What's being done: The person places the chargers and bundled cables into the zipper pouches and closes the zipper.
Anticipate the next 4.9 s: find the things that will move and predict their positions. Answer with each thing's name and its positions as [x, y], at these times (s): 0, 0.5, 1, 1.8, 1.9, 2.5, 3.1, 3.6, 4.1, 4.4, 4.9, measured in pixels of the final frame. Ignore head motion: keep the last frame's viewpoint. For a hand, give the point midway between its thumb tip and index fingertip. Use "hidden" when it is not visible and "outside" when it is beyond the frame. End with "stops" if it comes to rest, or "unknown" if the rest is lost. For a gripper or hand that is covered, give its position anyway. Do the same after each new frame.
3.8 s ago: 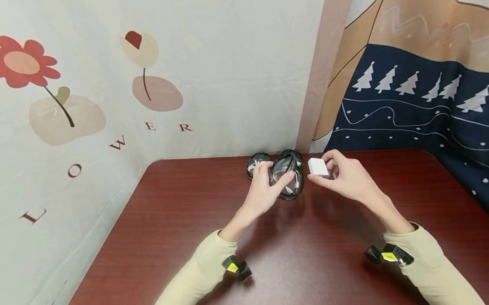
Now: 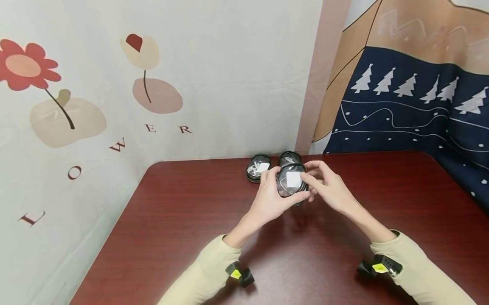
white square charger: [293, 180] [295, 180] [294, 180] [292, 179] [291, 178] [281, 164] [284, 168] [287, 170] [283, 169] [279, 166] [276, 165]
clear zipper pouch with black trim: [293, 185] [293, 185] [293, 186] [292, 185] [291, 183] [283, 169] [287, 170] [289, 171] [287, 170] [282, 167] [280, 165]
left hand: [287, 181] [280, 173] [281, 176] [286, 183] [285, 181] [275, 165] [280, 165] [282, 167] [281, 166] [277, 164] [273, 163]
right hand: [296, 172] [297, 174] [296, 174] [297, 171] [298, 169] [290, 182] [282, 194] [283, 200] [284, 190] [286, 188] [291, 188]

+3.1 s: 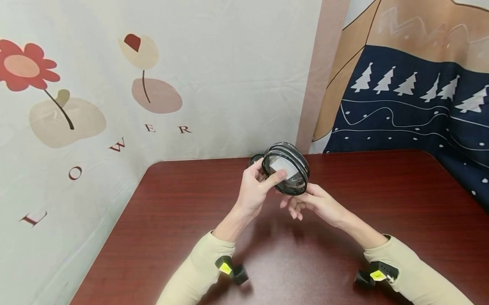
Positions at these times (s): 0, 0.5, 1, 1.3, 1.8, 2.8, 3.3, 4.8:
white square charger: [283, 168] [286, 170] [282, 169] [278, 166] [275, 165] [275, 163] [281, 167] [294, 188]
clear zipper pouch with black trim: [286, 169] [288, 171] [286, 169] [281, 167] [279, 165] [278, 163] [283, 168] [293, 189]
left hand: [279, 165] [281, 167] [280, 166] [275, 164] [272, 163] [271, 164] [276, 168] [287, 187]
right hand: [281, 194] [282, 200] [283, 190] [285, 188] [290, 188] [304, 179] stops

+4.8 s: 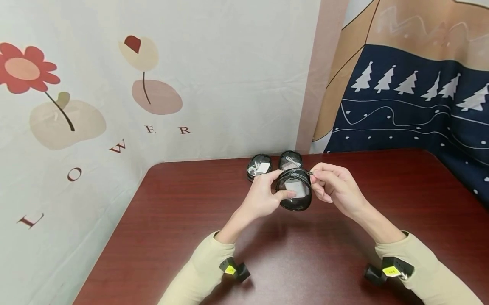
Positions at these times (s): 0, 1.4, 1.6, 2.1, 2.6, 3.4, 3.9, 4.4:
white square charger: [295, 188] [296, 182] [292, 177] [292, 181] [290, 184] hidden hidden hidden
clear zipper pouch with black trim: [293, 189] [294, 183] [291, 178] [290, 181] [290, 183] [288, 185] stops
left hand: [287, 187] [287, 181] [284, 174] [283, 180] [284, 183] [284, 184] stops
right hand: [308, 179] [317, 173] [317, 173] [317, 175] [316, 177] [309, 181] [305, 185] [302, 189]

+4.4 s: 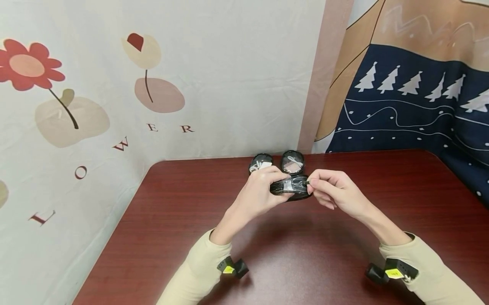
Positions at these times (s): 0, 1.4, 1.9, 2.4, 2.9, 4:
white square charger: hidden hidden hidden [265, 162] [250, 160] [234, 166]
clear zipper pouch with black trim: [290, 187] [286, 177] [276, 169] [263, 162] [250, 160] [231, 165]
left hand: [285, 187] [279, 177] [271, 169] [257, 160] [242, 156] [222, 162]

